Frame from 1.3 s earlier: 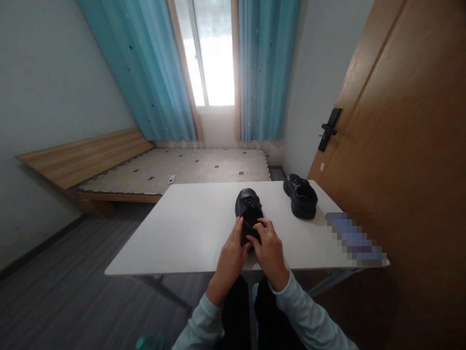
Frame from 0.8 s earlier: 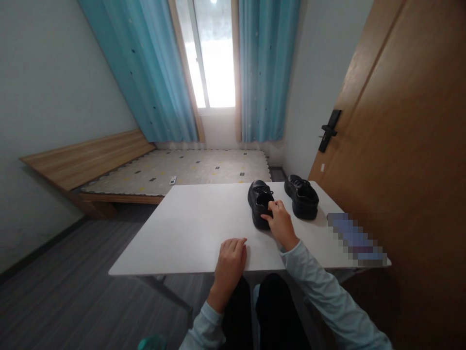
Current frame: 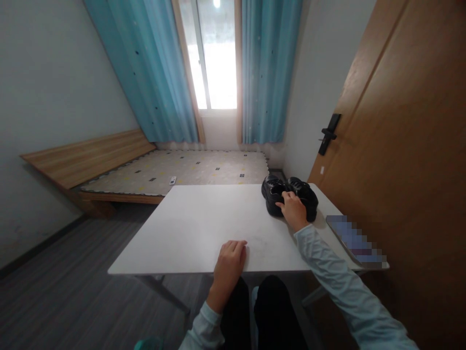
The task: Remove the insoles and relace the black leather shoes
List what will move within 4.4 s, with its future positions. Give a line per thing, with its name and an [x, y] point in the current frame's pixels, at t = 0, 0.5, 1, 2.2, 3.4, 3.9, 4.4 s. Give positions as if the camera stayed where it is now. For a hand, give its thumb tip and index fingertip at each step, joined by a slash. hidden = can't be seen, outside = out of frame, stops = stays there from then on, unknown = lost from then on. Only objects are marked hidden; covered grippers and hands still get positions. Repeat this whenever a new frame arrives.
black leather shoe: [275, 195] [275, 194] [276, 196] [251, 219] [247, 219] stops
black shoelace: [275, 185] [275, 184] [276, 185] [251, 206] [246, 206] stops
left hand: [244, 248]/[247, 245] [245, 248]/[247, 246] [245, 250]/[248, 248] [250, 249]/[241, 228] stops
right hand: [277, 203]/[280, 198] [277, 208]/[279, 198] [278, 208]/[279, 200] [257, 242]/[251, 235] [249, 246]/[247, 235] [249, 213]/[251, 211] [253, 209]/[253, 213]

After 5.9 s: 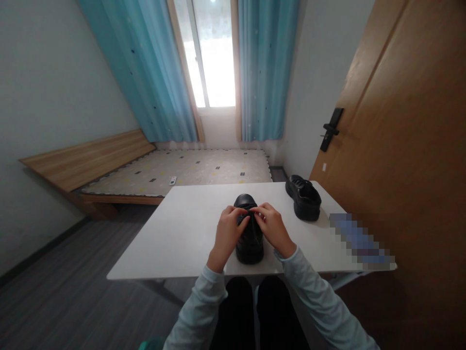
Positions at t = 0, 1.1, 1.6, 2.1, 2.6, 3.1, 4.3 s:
left hand: [246, 217]/[246, 214] [246, 218]/[246, 217] [243, 218]/[245, 216] [237, 209]/[237, 200] [234, 204]/[236, 203] [244, 212]/[241, 212] [250, 207]/[249, 208]
right hand: [257, 214]/[249, 212] [254, 218]/[249, 216] [253, 217]/[252, 215] [256, 206]/[259, 207] [271, 199]/[265, 208] [263, 208]/[259, 208] [252, 205]/[254, 206]

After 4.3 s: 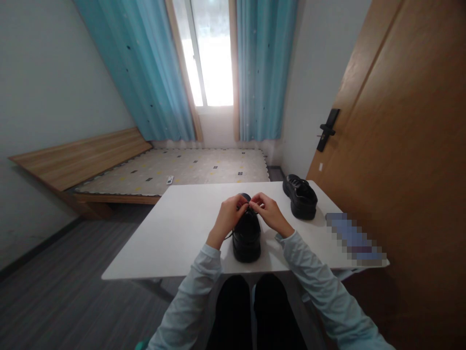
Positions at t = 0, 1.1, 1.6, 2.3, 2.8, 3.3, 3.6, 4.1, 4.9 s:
black shoelace: [247, 209] [244, 207] [243, 209] [251, 199] [244, 209] stops
left hand: [247, 205]/[247, 206] [238, 196]/[241, 193] [234, 200]/[236, 196] [246, 203]/[249, 201] [238, 205]/[238, 200] [241, 207]/[237, 210] [240, 203]/[238, 207] [239, 207]/[236, 202] [240, 206]/[234, 199]
right hand: [250, 203]/[251, 204] [250, 216]/[250, 208] [250, 217]/[249, 208] [263, 196]/[265, 198] [251, 211]/[252, 206] [251, 212]/[251, 203] [251, 211]/[251, 204] [251, 212]/[252, 204] [249, 211]/[243, 201]

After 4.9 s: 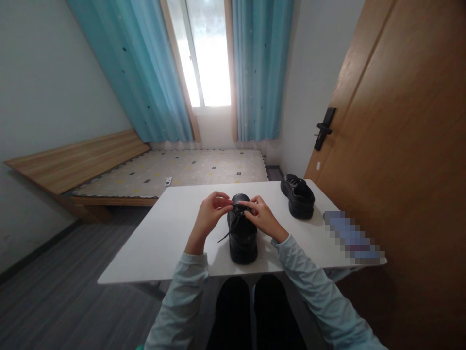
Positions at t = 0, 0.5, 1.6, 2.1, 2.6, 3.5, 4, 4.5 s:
left hand: [234, 207]/[228, 200] [237, 207]/[236, 207] [228, 192]/[227, 195] [233, 191]/[232, 193] [240, 198]/[239, 215] [242, 209]/[243, 210] [242, 206]/[244, 208] [238, 208]/[242, 208]
right hand: [245, 212]/[238, 202] [244, 198]/[244, 201] [249, 207]/[247, 205] [249, 208]/[251, 210] [249, 208]/[251, 209] [249, 204]/[250, 203] [250, 205]/[249, 202] [248, 206]/[252, 207]

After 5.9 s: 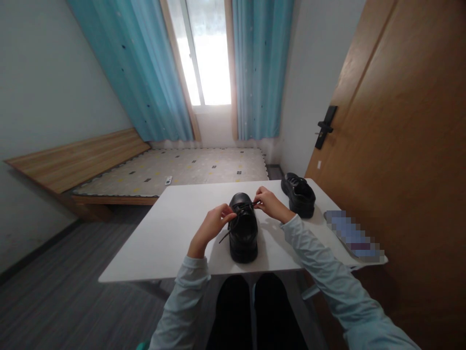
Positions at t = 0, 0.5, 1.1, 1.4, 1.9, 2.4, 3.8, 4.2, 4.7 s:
black shoelace: [246, 208] [248, 206] [254, 201] [254, 202] [256, 201] [258, 199] [246, 221] [246, 212] [246, 210]
left hand: [235, 214]/[233, 215] [231, 206]/[231, 210] [237, 211]/[240, 207] [237, 211]/[239, 207] [237, 211]/[239, 207] [237, 211]/[239, 207] [230, 203]/[236, 203] [240, 211]/[240, 208] [246, 224]/[239, 207]
right hand: [254, 207]/[252, 207] [254, 207]/[253, 207] [264, 195]/[271, 196] [268, 194]/[274, 194] [269, 193]/[274, 193] [271, 189]/[273, 190] [252, 200]/[250, 200] [250, 204]/[249, 204] [248, 201]/[252, 203]

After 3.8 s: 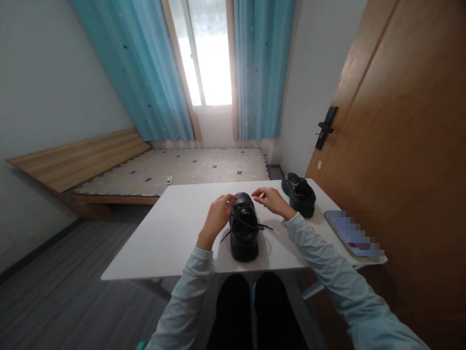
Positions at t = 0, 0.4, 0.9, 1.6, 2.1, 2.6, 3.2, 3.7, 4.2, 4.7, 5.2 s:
black shoelace: [248, 220] [248, 210] [248, 209] [248, 210] [247, 211] [247, 210] [246, 208] [248, 207] [249, 206] [252, 203] [256, 202]
left hand: [232, 201]/[238, 201] [242, 210]/[242, 207] [248, 223]/[241, 205] [237, 222]/[234, 201] [236, 221]/[233, 204] [234, 222]/[231, 206] [232, 221]/[230, 207] stops
right hand: [254, 199]/[251, 199] [252, 203]/[251, 203] [250, 200]/[253, 202] [253, 198]/[258, 199] [257, 202]/[256, 200] [251, 202]/[254, 203] [252, 196]/[255, 197] [253, 202]/[256, 200] [255, 201]/[259, 203] [263, 191]/[268, 194] [269, 197]/[274, 198]

